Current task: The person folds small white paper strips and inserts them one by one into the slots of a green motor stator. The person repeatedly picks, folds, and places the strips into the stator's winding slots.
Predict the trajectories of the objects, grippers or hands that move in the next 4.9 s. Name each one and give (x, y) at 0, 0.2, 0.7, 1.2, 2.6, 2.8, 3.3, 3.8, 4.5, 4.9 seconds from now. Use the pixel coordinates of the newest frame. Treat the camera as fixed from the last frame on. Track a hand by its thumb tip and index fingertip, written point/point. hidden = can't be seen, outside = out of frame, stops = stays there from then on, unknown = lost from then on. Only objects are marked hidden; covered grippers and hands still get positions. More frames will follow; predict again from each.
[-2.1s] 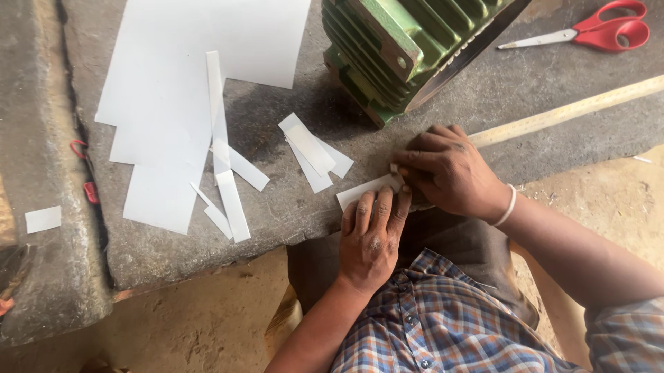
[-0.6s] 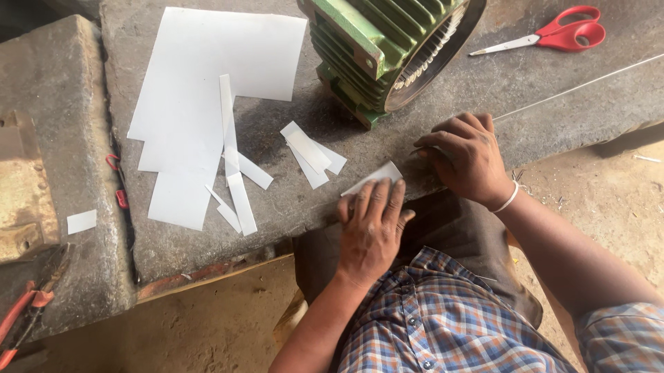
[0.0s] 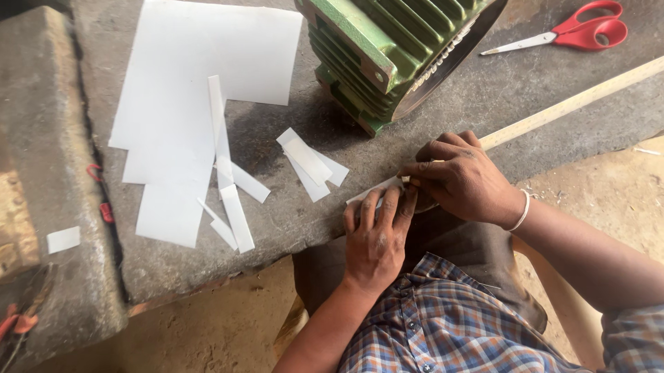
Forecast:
long steel ruler: (571, 105) (564, 101) (573, 104) (635, 111) stops
small white paper strip: (376, 191) (379, 190) (376, 190) hidden (411, 281) (411, 276) (433, 95) (405, 88) (401, 86) (418, 99)
left hand: (402, 220)/(411, 188) (404, 220)/(411, 188) (397, 215)/(390, 188) (391, 252)/(399, 237) (396, 291)/(388, 269) (390, 283)/(383, 264) (378, 249)/(373, 239) (384, 252)/(380, 243) (381, 247)/(376, 239) (374, 241)/(370, 233)
right hand: (418, 187)/(404, 170) (406, 173)/(395, 156) (420, 196)/(403, 174) outside/(442, 360) (406, 311)/(394, 273) (400, 298)/(395, 267) (427, 92)/(431, 83) (412, 91)/(415, 88) (409, 94)/(414, 73) (419, 111)/(429, 110)

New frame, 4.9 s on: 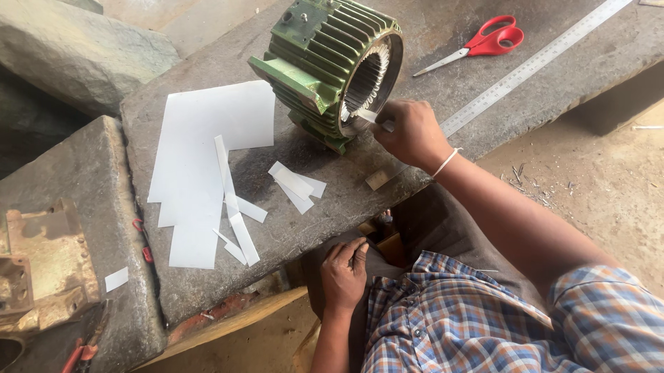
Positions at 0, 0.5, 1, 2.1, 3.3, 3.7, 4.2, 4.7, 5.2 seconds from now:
green motor stator: (332, 70) (332, 70) (332, 70) (332, 70) (312, 86) (285, 108) (312, 93) (340, 67) (338, 71)
small white paper strip: (373, 118) (368, 115) (362, 112) hidden hidden hidden hidden hidden hidden
left hand: (365, 243)/(363, 238) (367, 243)/(365, 238) (372, 245)/(369, 240) (384, 250)/(381, 245) (243, 58)/(249, 86) (230, 130)/(251, 144) (256, 116)/(269, 127) (273, 82)/(290, 97) (248, 90)/(282, 87)
right hand: (377, 127)/(386, 124) (370, 120)/(377, 120) (376, 117)/(377, 97) (369, 118)/(379, 102) outside/(321, 6) (335, 2)/(295, 31) unknown

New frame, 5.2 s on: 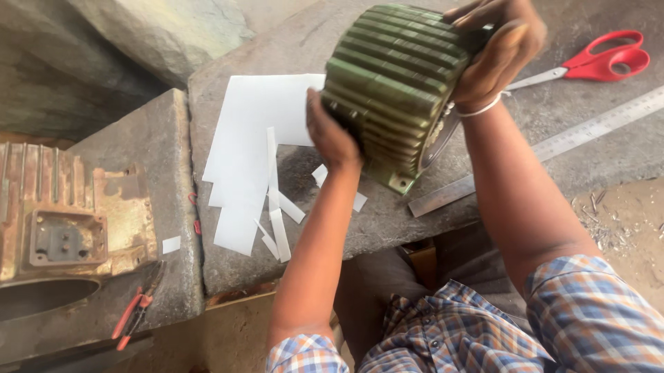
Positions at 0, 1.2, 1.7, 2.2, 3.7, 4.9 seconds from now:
green motor stator: (399, 91) hidden (405, 113) stops
small white paper strip: hidden (333, 191) (395, 289) (433, 303) (435, 303) (430, 281)
left hand: (303, 98)/(339, 95) (349, 213)/(336, 187) (385, 277)/(384, 270) (427, 279)/(422, 274) (423, 288)/(418, 282) (425, 278)/(426, 276)

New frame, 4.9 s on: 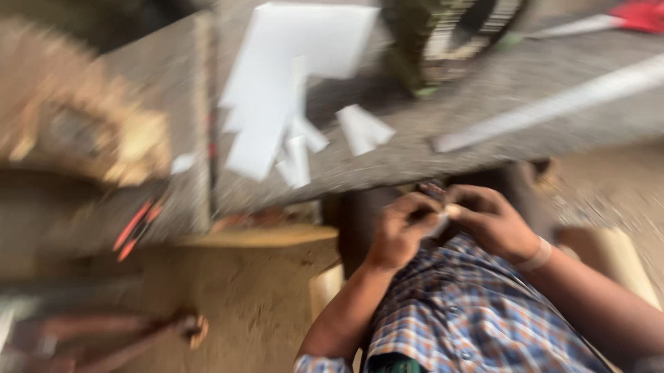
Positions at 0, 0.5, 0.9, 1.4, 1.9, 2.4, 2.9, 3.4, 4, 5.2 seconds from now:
long steel ruler: (586, 95) (586, 95) (586, 95) (586, 95) (586, 95) (586, 95) (586, 95) (586, 95) (586, 95) outside
small white paper strip: (438, 224) hidden hidden hidden (444, 241) (440, 239) (442, 246) (438, 238) (427, 231) (420, 159)
right hand: (450, 211)/(445, 215) (387, 204)/(381, 201) (391, 205)/(384, 204) (424, 198)/(417, 196) (464, 217)/(457, 215) (443, 223)/(439, 212) (446, 220)/(445, 220) (444, 214)/(441, 211) (438, 213)/(431, 218) (470, 150)/(467, 113)

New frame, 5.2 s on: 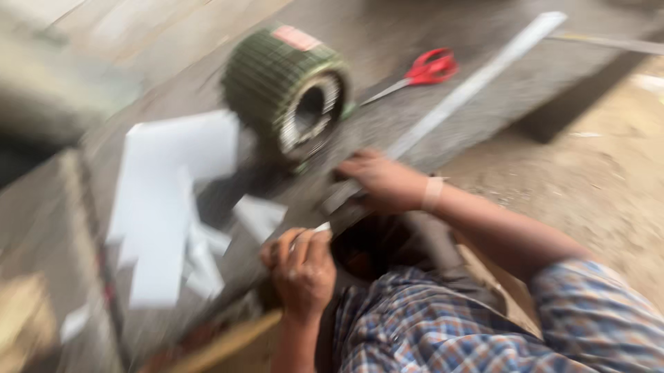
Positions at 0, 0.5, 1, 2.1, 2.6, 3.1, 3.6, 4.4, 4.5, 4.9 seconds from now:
long steel ruler: (462, 95) (458, 102) (471, 96) (437, 113) (441, 103) (453, 96) (453, 97) (456, 103) (451, 102) (456, 97)
small white paper strip: (316, 230) hidden hidden (322, 209) (325, 211) (331, 212) (329, 211) (329, 207) (330, 208) (336, 231)
right hand: (356, 205)/(340, 177) (332, 211)/(327, 198) (352, 204)/(339, 192) (352, 201)/(333, 188) (349, 193)/(333, 185) (366, 206)/(348, 189) (363, 180)/(347, 173) (351, 193)/(337, 182) (355, 195)/(339, 185) (361, 205)/(345, 189)

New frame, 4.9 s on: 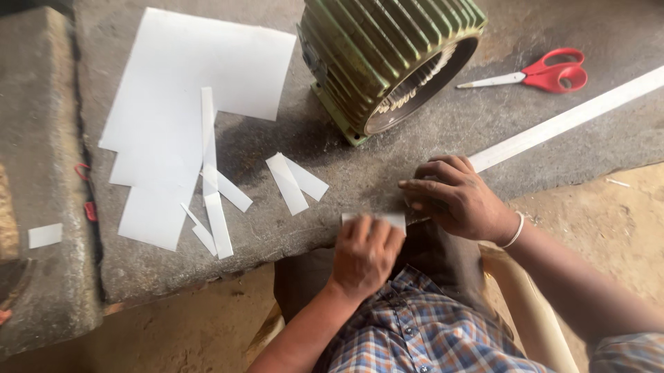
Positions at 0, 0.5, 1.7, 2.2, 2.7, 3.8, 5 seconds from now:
small white paper strip: (373, 221) (417, 211) (437, 105) (427, 102) (427, 102) hidden hidden
small white paper strip: (287, 184) (287, 184) (287, 184) (287, 184) (287, 184) (287, 184) (405, 318)
left hand: (403, 228)/(394, 219) (421, 217)/(417, 206) (375, 274)/(382, 264) (374, 282)/(377, 269) (385, 307)/(408, 299) (324, 295)/(329, 285) (407, 313)/(403, 298)
right hand: (418, 208)/(407, 185) (429, 237)/(421, 214) (420, 100)/(427, 98) (427, 110)/(427, 90) (430, 112)/(437, 116) (426, 89)/(426, 84) (417, 312)/(417, 309)

